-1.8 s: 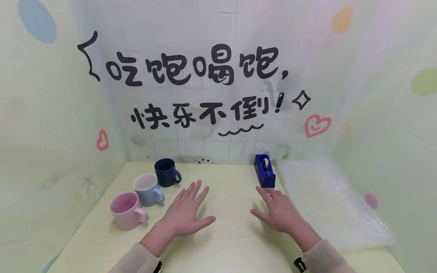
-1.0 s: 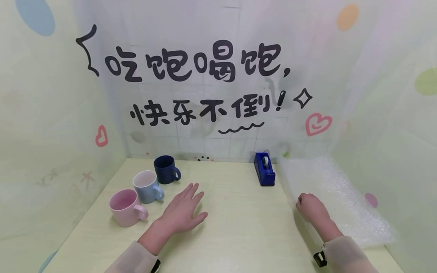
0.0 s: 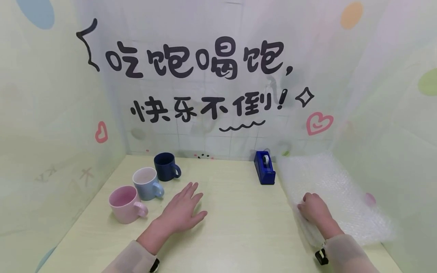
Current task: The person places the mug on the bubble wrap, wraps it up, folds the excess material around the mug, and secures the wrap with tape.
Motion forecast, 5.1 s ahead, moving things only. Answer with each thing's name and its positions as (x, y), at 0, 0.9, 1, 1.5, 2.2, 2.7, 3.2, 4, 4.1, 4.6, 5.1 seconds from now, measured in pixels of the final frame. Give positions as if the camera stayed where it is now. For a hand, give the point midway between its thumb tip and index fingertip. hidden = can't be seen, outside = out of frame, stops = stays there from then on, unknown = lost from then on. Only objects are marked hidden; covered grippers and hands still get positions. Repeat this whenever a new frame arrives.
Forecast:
bubble wrap sheet: (333, 197) (325, 197) (324, 195) (297, 186) (232, 214) (224, 221) stops
left hand: (198, 202) (196, 203) (196, 203) (190, 195) (191, 192) (189, 219) (189, 217) (184, 200) (175, 191) (126, 192) (122, 194)
right hand: (296, 204) (299, 198) (297, 196) (267, 204) (245, 241) (244, 223) (251, 221) (252, 221) unknown

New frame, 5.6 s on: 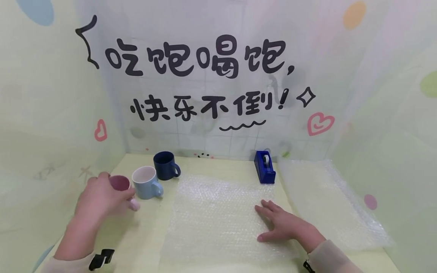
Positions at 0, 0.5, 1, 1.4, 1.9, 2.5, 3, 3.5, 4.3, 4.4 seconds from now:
pink mug: (120, 193) (197, 186) (227, 199) stops
left hand: (117, 184) (194, 177) (224, 192) (226, 189) (226, 192) (229, 195) stops

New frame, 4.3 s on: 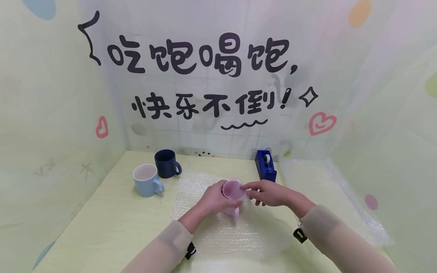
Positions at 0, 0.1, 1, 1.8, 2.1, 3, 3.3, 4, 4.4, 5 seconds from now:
bubble wrap sheet: (225, 218) (225, 218) (224, 216) (226, 219) (228, 221) (231, 225) (233, 225) (238, 221) (238, 220) (242, 219)
left hand: (231, 195) (230, 195) (185, 181) (210, 183) (220, 189) (221, 198) stops
right hand: (237, 192) (236, 192) (239, 195) (237, 195) (237, 195) (236, 194) (237, 193) (232, 190) (231, 189) (220, 264)

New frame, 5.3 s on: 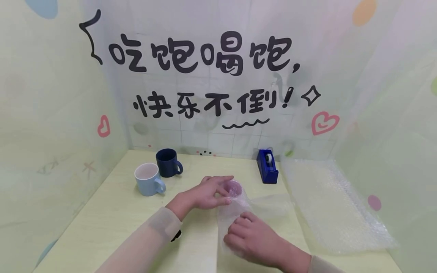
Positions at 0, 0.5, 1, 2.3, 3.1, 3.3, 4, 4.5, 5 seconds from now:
bubble wrap sheet: (242, 212) (235, 203) (235, 201) (234, 203) (236, 202) (236, 203) (235, 209) (233, 211) (232, 211)
left hand: (224, 199) (215, 202) (221, 193) (223, 199) (223, 198) (222, 195) (219, 185) (226, 192) (228, 197)
right hand: (221, 239) (222, 184) (231, 182) (223, 201) (236, 190) (238, 191) (231, 199) (230, 196) (228, 202)

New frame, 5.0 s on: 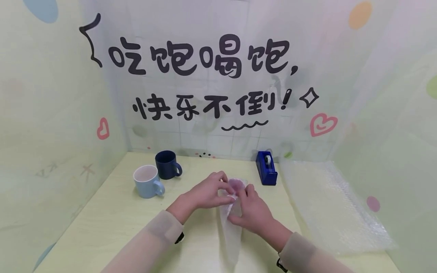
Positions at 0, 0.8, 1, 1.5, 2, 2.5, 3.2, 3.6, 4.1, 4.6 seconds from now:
bubble wrap sheet: (231, 212) (232, 208) (230, 200) stops
right hand: (227, 204) (224, 242) (226, 212) (227, 186) (228, 186) (229, 191) (227, 197) (228, 197) (228, 195) (264, 170)

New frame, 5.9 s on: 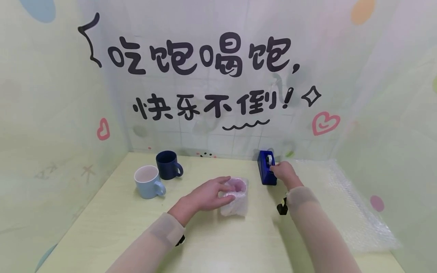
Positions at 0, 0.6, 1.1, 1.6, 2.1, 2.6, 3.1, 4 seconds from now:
strip of clear tape: (271, 165) (271, 162) (272, 166) (271, 171) (271, 176) (272, 181) (272, 176) (271, 176)
right hand: (266, 170) (266, 167) (267, 171) (266, 177) (264, 189) (267, 196) (264, 178) (263, 180)

